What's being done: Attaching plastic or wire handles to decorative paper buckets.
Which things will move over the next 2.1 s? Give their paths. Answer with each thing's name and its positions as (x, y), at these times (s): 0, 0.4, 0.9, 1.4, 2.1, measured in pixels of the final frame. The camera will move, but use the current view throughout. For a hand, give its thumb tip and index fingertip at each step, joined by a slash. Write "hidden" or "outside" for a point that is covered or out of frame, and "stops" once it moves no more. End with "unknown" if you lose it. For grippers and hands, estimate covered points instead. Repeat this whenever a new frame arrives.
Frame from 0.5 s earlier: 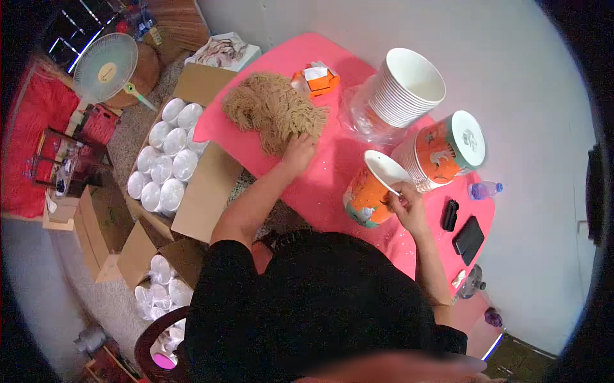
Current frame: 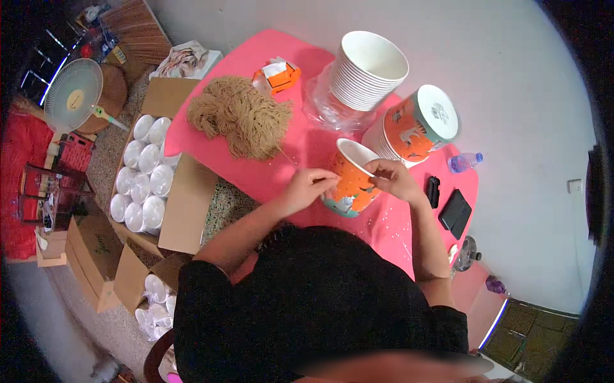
tan twine handle cord: (291, 161) (297, 150) (319, 158) (329, 168) (323, 182)
left hand: (334, 180)/(338, 181) (344, 159)/(344, 154) (333, 161)/(335, 155) (332, 172)/(331, 169) (325, 184)/(323, 182)
right hand: (374, 180)/(365, 170) (369, 179)/(358, 171) (361, 179)/(361, 174) (342, 179)/(343, 168) (337, 188)/(330, 177)

